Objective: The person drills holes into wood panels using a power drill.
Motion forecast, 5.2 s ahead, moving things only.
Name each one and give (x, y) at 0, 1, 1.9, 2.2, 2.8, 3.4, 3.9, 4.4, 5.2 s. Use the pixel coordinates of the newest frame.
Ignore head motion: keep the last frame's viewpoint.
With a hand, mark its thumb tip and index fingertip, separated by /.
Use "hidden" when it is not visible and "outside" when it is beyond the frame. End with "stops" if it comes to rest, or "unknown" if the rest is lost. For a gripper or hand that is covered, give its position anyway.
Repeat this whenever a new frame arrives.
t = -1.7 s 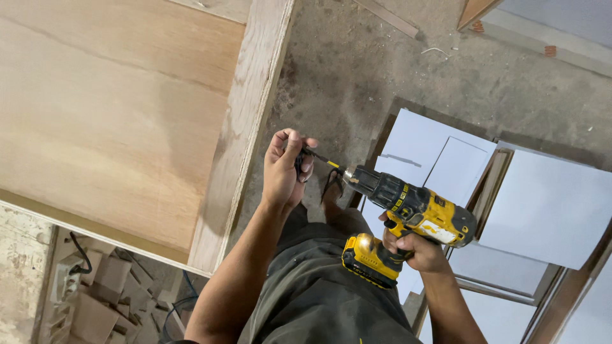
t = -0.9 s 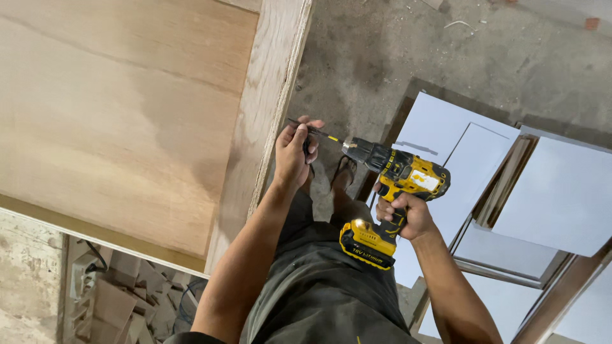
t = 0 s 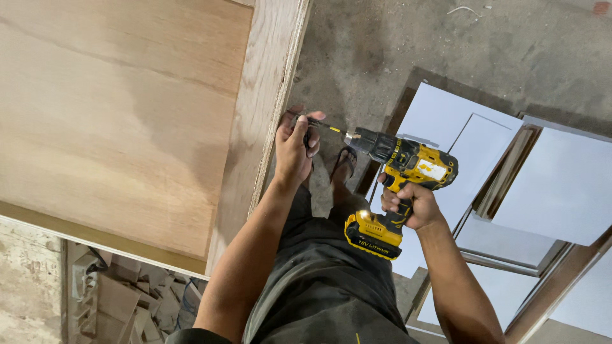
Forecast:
yellow and black cordless drill: (407, 164) (409, 156) (387, 152) (385, 154) (405, 225) (374, 242) (373, 235) (374, 229) (371, 229)
black screw: hidden hidden hidden hidden (296, 190) (275, 196) (272, 195) stops
left hand: (304, 118)/(304, 106) (305, 137)/(308, 134) (277, 195)/(281, 190) (280, 191)/(283, 191) (292, 182)/(299, 191) (283, 195)/(287, 198) stops
right hand: (402, 197)/(391, 191) (401, 189)/(383, 178) (377, 184)/(365, 173) (374, 184)/(368, 177) (399, 259)/(388, 252) (370, 270)/(358, 262) (370, 263)/(361, 257) (371, 262)/(360, 255) (366, 262)/(361, 255)

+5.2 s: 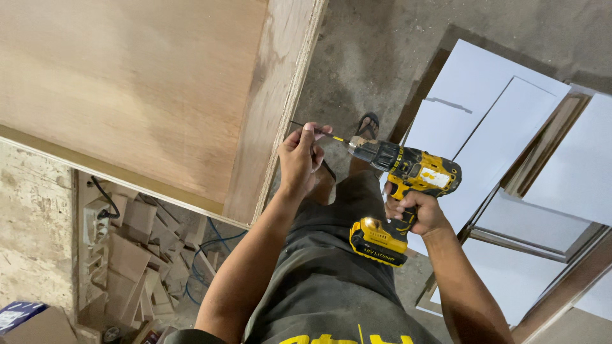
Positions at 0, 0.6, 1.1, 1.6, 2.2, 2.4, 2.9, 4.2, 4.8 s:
yellow and black cordless drill: (410, 169) (404, 164) (397, 162) (391, 160) (390, 158) (397, 183) (382, 263) (378, 240) (378, 239)
black screw: hidden hidden hidden hidden hidden hidden (264, 212) (276, 201) (277, 197)
left hand: (309, 125)/(318, 131) (299, 206)/(295, 206) (265, 188)/(264, 185) (252, 150)/(254, 144) (247, 149)/(245, 143) (259, 179)/(258, 179) (270, 213)/(273, 221) (283, 199)/(295, 205) (286, 199)/(297, 203)
right hand: (401, 205)/(396, 198) (395, 199)/(376, 185) (388, 198)/(370, 183) (383, 195)/(365, 182) (381, 194)/(373, 185) (385, 216)/(375, 201) (369, 298)/(351, 272) (373, 271)/(369, 267) (372, 269)/(366, 263)

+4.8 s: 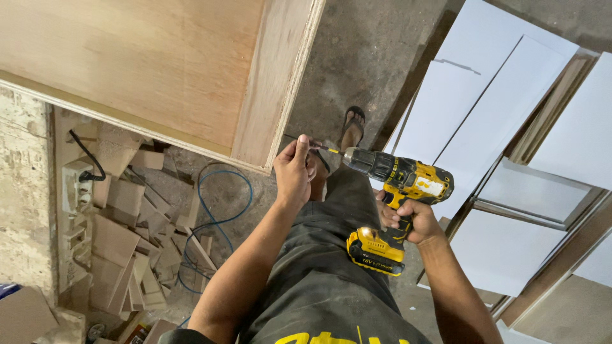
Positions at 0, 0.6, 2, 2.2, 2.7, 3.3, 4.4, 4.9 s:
yellow and black cordless drill: (406, 180) (400, 175) (383, 169) (387, 163) (568, 99) outside hidden hidden
left hand: (302, 139)/(314, 144) (303, 144)/(311, 148) (268, 145)/(229, 142) (268, 145)/(230, 143) (288, 33)/(292, 16) outside outside outside
right hand: (400, 212)/(392, 207) (392, 209)/(387, 204) (376, 201)/(365, 195) (378, 195)/(375, 192) (531, 137)/(522, 122) outside unknown

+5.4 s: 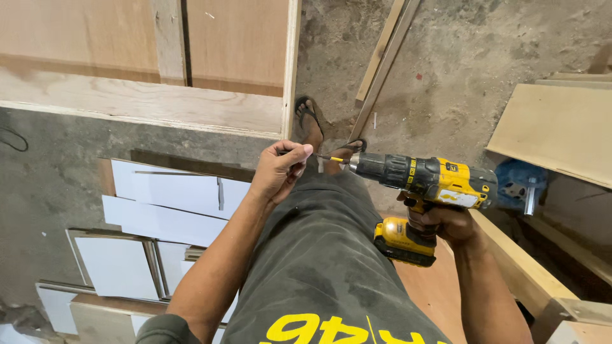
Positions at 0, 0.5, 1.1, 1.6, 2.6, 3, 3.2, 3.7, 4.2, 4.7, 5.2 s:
yellow and black cordless drill: (431, 183) (426, 168) (422, 146) (422, 143) (403, 139) (389, 144) (384, 143) (389, 147) (419, 172) (447, 184) (430, 187)
black screw: (312, 154) (313, 136) (309, 123) (306, 122) (290, 126) (287, 128) (284, 127) hidden hidden hidden hidden
black screw: hidden hidden hidden hidden hidden hidden hidden hidden (297, 165) (312, 175) (302, 173)
left hand: (311, 148)/(304, 151) (311, 126)/(317, 133) (311, 118)/(322, 119) (312, 118)/(322, 119) (246, 114)/(230, 111) (244, 115)/(231, 111) (245, 116)/(233, 111) (237, 110)/(230, 102) (292, 164)/(300, 170) (297, 155)/(304, 163) (285, 159)/(295, 165)
right hand: (424, 222)/(402, 200) (417, 206)/(397, 186) (423, 183)/(393, 164) (425, 181)/(394, 161) (405, 178)/(382, 162) (388, 182)/(366, 166) (384, 181)/(359, 163) (389, 184)/(369, 170) (414, 206)/(398, 189) (439, 218)/(417, 202) (430, 225)/(409, 211)

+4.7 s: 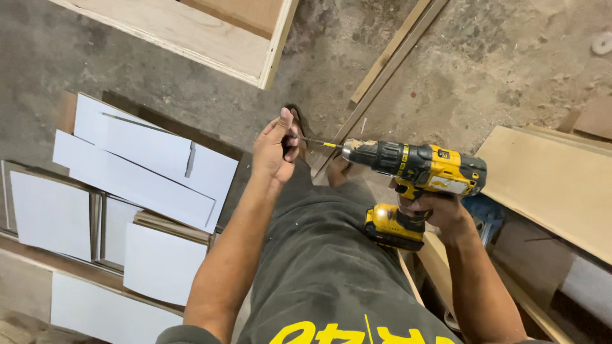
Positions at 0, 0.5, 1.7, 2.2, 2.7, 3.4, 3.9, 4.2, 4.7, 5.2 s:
yellow and black cordless drill: (425, 171) (408, 171) (394, 145) (387, 142) (381, 141) (363, 138) (355, 141) (355, 134) (380, 133) (495, 93)
black screw: (295, 137) (285, 132) (300, 103) (282, 96) (279, 99) (272, 97) (270, 98) (267, 93) hidden hidden
left hand: (285, 110)/(290, 123) (272, 112)/(280, 123) (296, 94)/(303, 97) (290, 92)/(297, 95) (237, 70)/(240, 88) (241, 75)/(239, 90) (241, 75)/(240, 88) (241, 77)/(240, 89) (223, 87)/(231, 96) outside
right hand: (410, 204)/(392, 184) (399, 209)/(383, 192) (389, 180)/(367, 161) (382, 176)/(361, 161) (376, 177)/(358, 161) (357, 170)/(340, 155) (348, 171)/(334, 160) (348, 166)/(338, 159) (365, 168)/(369, 165) (452, 135)/(441, 101)

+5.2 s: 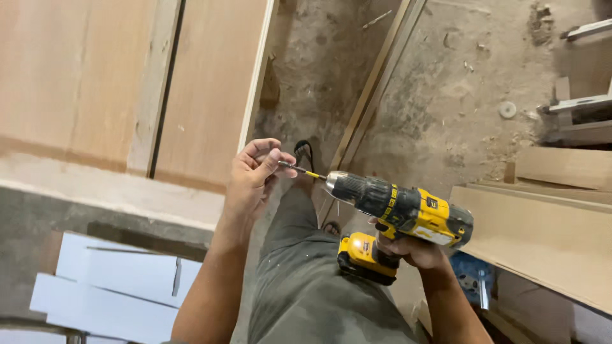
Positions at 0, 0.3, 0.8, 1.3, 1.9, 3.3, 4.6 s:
yellow and black cordless drill: (408, 212) (408, 117) outside outside outside outside outside
black screw: (280, 162) (279, 49) outside outside outside outside outside
left hand: (274, 150)/(274, 140) (270, 17)/(281, 19) outside outside outside outside outside
right hand: (389, 248)/(371, 223) (384, 158)/(372, 131) outside outside outside outside outside

